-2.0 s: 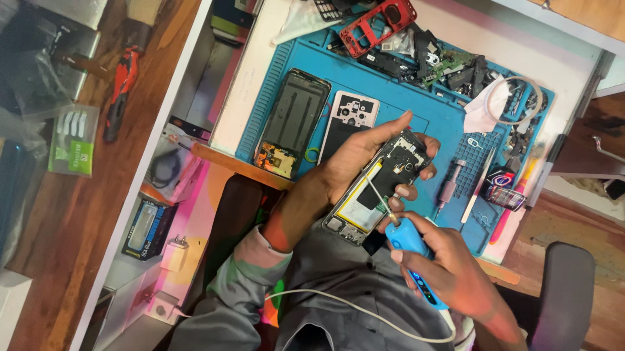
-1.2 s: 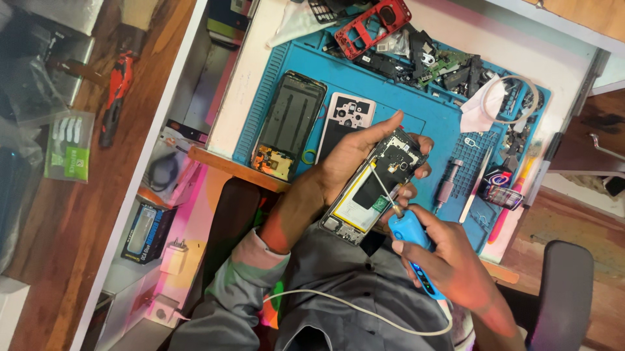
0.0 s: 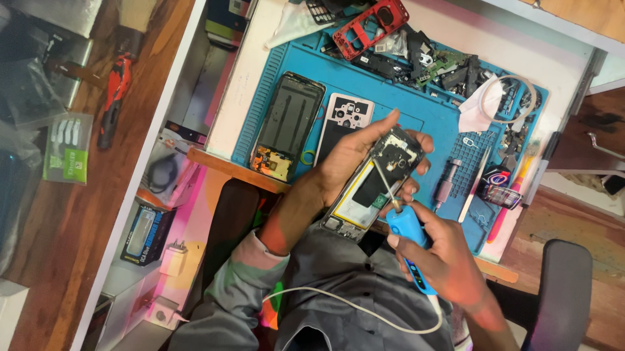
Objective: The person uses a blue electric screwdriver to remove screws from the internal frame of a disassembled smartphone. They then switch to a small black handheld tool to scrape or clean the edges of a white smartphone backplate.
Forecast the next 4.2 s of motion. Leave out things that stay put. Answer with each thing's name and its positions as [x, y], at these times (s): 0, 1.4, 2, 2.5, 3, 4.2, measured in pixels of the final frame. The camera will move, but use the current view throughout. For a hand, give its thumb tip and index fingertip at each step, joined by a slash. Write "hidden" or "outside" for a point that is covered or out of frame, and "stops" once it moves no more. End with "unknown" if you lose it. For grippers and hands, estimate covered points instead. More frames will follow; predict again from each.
blue electric screwdriver: [410, 240] [407, 238] [413, 233] [415, 231] [417, 229] [407, 243]
right hand: [390, 237]/[386, 220] [387, 236]/[386, 219] [394, 230]/[394, 205] [395, 229]/[393, 212] [398, 224]/[398, 208] [387, 245]/[382, 214]

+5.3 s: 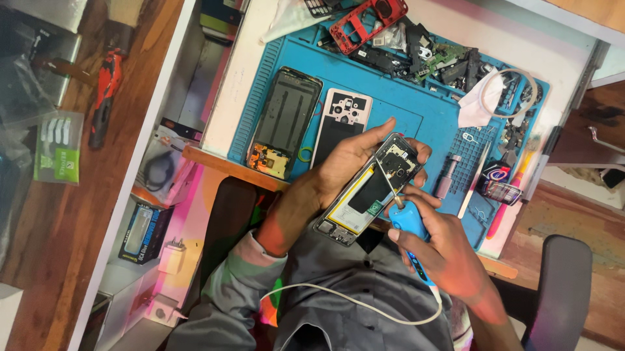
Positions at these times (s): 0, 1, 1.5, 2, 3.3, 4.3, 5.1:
blue electric screwdriver: [412, 234] [414, 233] [411, 235] [413, 234] [435, 213] [434, 216] [447, 217]
left hand: [388, 117]/[420, 152] [391, 121]/[420, 157] [392, 122]/[423, 158] [389, 118]/[426, 157] [385, 124]/[422, 169] [389, 126]/[419, 170] [385, 120]/[429, 133]
right hand: [394, 234]/[390, 217] [396, 230]/[392, 209] [392, 237]/[390, 209] [394, 234]/[392, 211] [416, 217]/[421, 187] [418, 221]/[417, 194] [425, 217]/[424, 194]

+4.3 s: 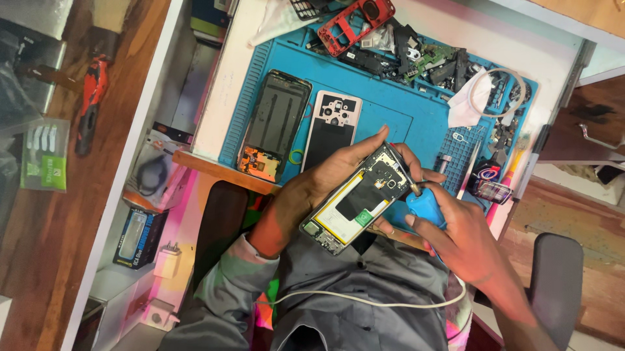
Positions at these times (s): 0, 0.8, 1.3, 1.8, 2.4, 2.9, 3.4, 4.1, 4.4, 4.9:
blue electric screwdriver: [430, 215] [442, 217] [437, 224] [430, 222] [420, 229] [442, 224] [467, 236] [491, 240] [482, 238] [488, 236]
opened smartphone with exposed battery: [355, 199] [353, 192] [375, 201] [383, 190] [369, 176] [394, 190] [411, 198] [443, 190] [442, 183] [448, 179]
left hand: [383, 126]/[413, 170] [378, 120]/[422, 133] [411, 154]/[428, 159] [405, 148]/[418, 157] [366, 134]/[378, 127] [385, 143]/[406, 158] [382, 128]/[389, 120] [379, 139]/[415, 148] [424, 187]/[418, 177] [386, 180]/[384, 174]
right hand: [413, 221]/[413, 193] [420, 216]/[419, 193] [416, 217]/[410, 192] [407, 220]/[417, 188] [394, 227]/[410, 193] [408, 224]/[428, 184] [427, 239]/[456, 201] [447, 236]/[488, 203] [441, 228]/[485, 205] [446, 224]/[489, 201]

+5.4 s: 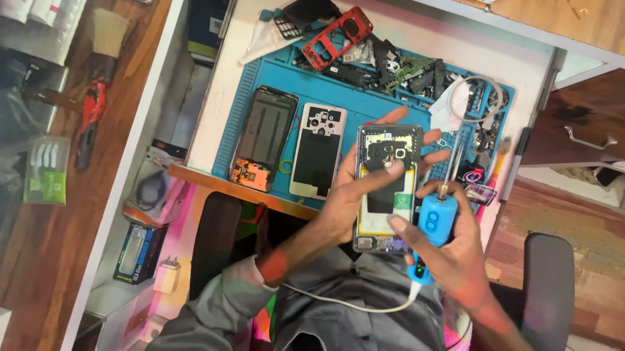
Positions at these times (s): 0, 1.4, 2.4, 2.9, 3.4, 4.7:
blue electric screwdriver: [434, 229] [426, 204] [430, 205] [431, 204] [433, 204] [436, 210]
opened smartphone with exposed battery: [388, 189] [350, 193] [351, 191] [349, 187] [348, 186] [345, 193]
left hand: [401, 166]/[406, 110] [380, 170]/[397, 153] [375, 169]/[392, 146] [372, 166]/[389, 143] [369, 163]/[386, 140] [370, 171]/[396, 144]
right hand: [396, 223]/[419, 197] [414, 218]/[413, 151] [415, 219]/[418, 149] [418, 219]/[420, 151] [420, 220]/[421, 152] [419, 223]/[424, 159]

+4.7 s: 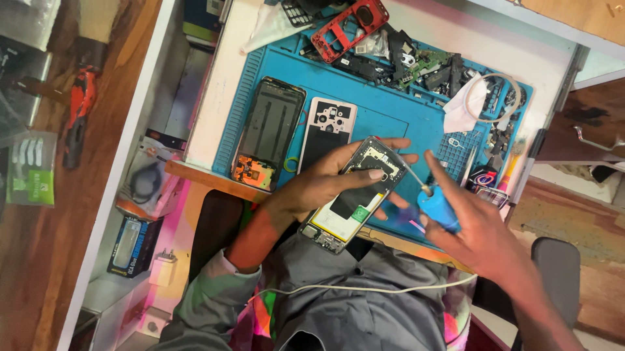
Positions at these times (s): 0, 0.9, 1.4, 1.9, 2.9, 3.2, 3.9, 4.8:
blue electric screwdriver: [443, 213] [442, 208] [432, 217] [431, 215] [438, 215] [438, 214] [449, 211] [438, 214]
left hand: [382, 174]/[408, 144] [375, 166]/[400, 146] [390, 184]/[412, 152] [391, 188]/[412, 161] [387, 190]/[415, 158] [387, 189]/[412, 165] [374, 165]/[399, 134] [386, 185]/[406, 162]
right hand: [425, 224]/[434, 158] [426, 222]/[427, 160] [419, 230]/[425, 155] [416, 226]/[421, 153] [425, 227]/[431, 158] [424, 226]/[429, 156] [430, 223]/[436, 161] [420, 228]/[425, 172]

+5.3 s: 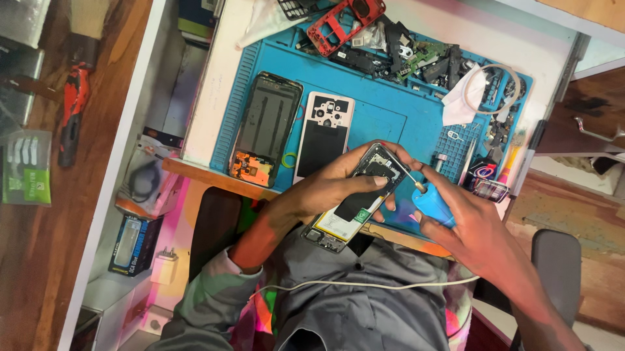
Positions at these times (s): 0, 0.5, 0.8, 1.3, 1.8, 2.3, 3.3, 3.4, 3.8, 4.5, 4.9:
blue electric screwdriver: [436, 208] [437, 209] [437, 210] [438, 212] [462, 204] [441, 208] [430, 211] [431, 210] [434, 207] [435, 207] [457, 203]
opened smartphone with exposed battery: [354, 197] [354, 196] [352, 196] [353, 199] [358, 195] [360, 182] [359, 181] [360, 182] [363, 185] [365, 182] [360, 183]
left hand: [385, 181]/[407, 159] [384, 182]/[404, 161] [386, 181]/[406, 163] [389, 184]/[404, 167] [383, 174]/[408, 147] [386, 172]/[401, 125] [379, 166]/[397, 122] [380, 169]/[400, 123] [384, 170]/[405, 130] [386, 173]/[404, 128] [384, 172]/[403, 125]
right hand: [420, 222]/[424, 169] [420, 223]/[421, 169] [419, 224]/[422, 172] [421, 229]/[423, 175] [435, 210]/[442, 159] [421, 218]/[426, 174] [413, 221]/[420, 178] [414, 220]/[421, 176] [417, 215]/[425, 173] [418, 215]/[424, 174] [438, 207]/[443, 162]

